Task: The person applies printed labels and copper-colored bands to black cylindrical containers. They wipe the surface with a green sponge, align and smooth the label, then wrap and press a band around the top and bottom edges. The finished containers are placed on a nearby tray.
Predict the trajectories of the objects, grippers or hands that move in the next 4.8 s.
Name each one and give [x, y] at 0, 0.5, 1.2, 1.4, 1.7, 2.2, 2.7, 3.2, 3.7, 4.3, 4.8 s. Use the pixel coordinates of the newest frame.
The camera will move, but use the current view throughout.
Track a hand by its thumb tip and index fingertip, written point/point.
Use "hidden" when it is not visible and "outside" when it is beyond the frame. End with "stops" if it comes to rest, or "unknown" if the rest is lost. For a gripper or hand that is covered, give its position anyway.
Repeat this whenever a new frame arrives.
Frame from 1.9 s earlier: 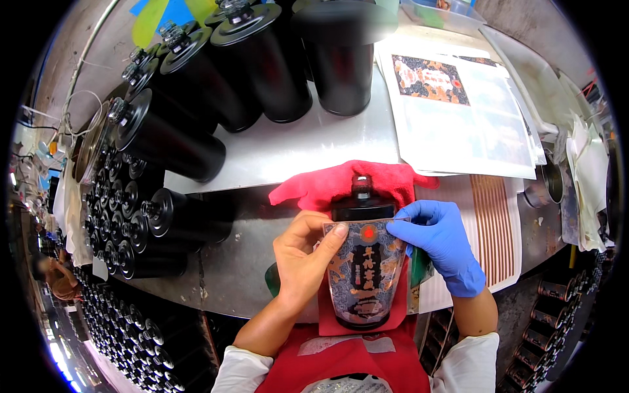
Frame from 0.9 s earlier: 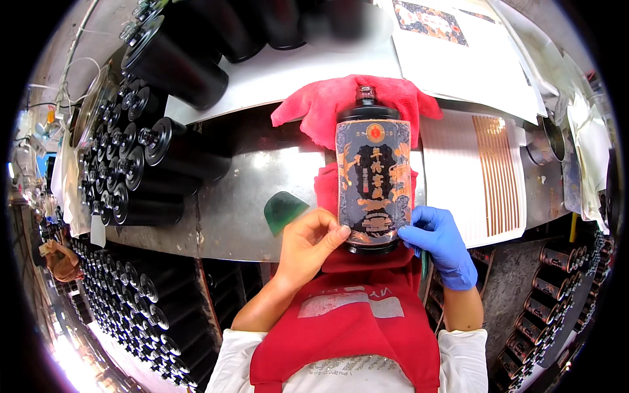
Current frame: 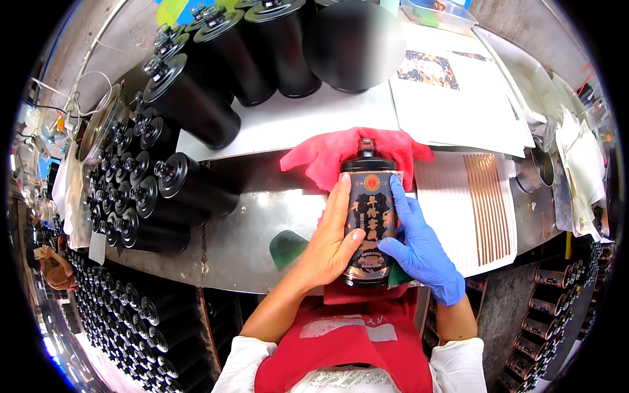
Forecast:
ornate printed label: [371, 225] [370, 225] [367, 225] [367, 225] [367, 225] [367, 225] [367, 225] [367, 225] [367, 225] [367, 225] [354, 223]
green scraper: [399, 275] [399, 275] [415, 270] [363, 192] [349, 221] [395, 212] [411, 213] [404, 235] [407, 249] [422, 204] [406, 135]
green scraper: [288, 249] [288, 249] [288, 249] [288, 249] [285, 250] [349, 201] [321, 210] [325, 236] [335, 248] [295, 239] [295, 249]
left hand: [365, 231]/[343, 178] [371, 246]/[332, 179] [347, 284]/[343, 262] [318, 275]/[305, 252] [290, 256]/[275, 238] [354, 185]/[340, 172] [317, 197]/[309, 190] [321, 224]/[314, 216] [333, 240]/[322, 226] [293, 233]/[285, 225] [350, 273]/[331, 229]
right hand: [375, 244]/[397, 179] [383, 236]/[407, 178] [417, 277]/[419, 256] [380, 200]/[372, 176] [385, 235]/[364, 230] [400, 199]/[409, 169] [416, 205]/[421, 190] [405, 222]/[407, 208] [409, 237]/[424, 215] [411, 208]/[422, 197] [396, 135]/[399, 122]

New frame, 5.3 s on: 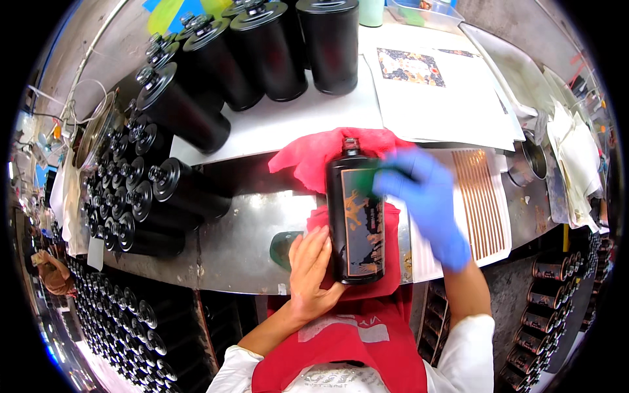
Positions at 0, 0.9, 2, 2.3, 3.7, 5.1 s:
green scraper: [374, 182] [462, 167] [497, 334] [499, 335] [471, 205] [460, 202]
copper-colored band: hidden hidden [460, 293] [414, 333] [397, 167] [390, 174]
left hand: [346, 273]/[331, 239] [358, 271]/[323, 218] [395, 304]/[401, 248] [430, 310]/[430, 323] [340, 168]/[332, 174] [335, 193]/[321, 181]
right hand: [382, 181]/[381, 164] [473, 156]/[473, 147] [486, 304]/[468, 300] [465, 329]/[467, 309] [460, 174]/[463, 178] [445, 168]/[445, 173]

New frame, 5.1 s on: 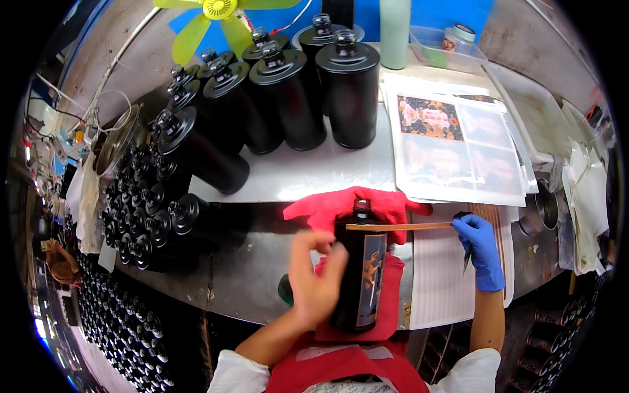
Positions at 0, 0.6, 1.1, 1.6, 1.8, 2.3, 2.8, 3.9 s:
ornate printed label: [371, 279] [346, 280] hidden hidden hidden hidden [380, 281] [380, 281]
green scraper: [467, 257] [446, 265] [412, 271] [416, 272] [406, 271] [401, 269] [429, 276] [430, 279]
copper-colored band: [401, 227] [378, 232] [360, 231] stops
left hand: [343, 251]/[331, 241] [354, 348]/[325, 280] [345, 334]/[328, 291] [355, 320]/[372, 300] [351, 325]/[361, 302] [376, 323]/[380, 296] [342, 224]/[315, 190] [369, 231]/[334, 183]
right hand: [456, 223]/[457, 227] [432, 234]/[435, 234] [393, 238]/[397, 236] [395, 236]/[400, 236] [387, 234]/[394, 235] [385, 232]/[392, 232] [422, 234]/[417, 243] [447, 256]/[435, 251]

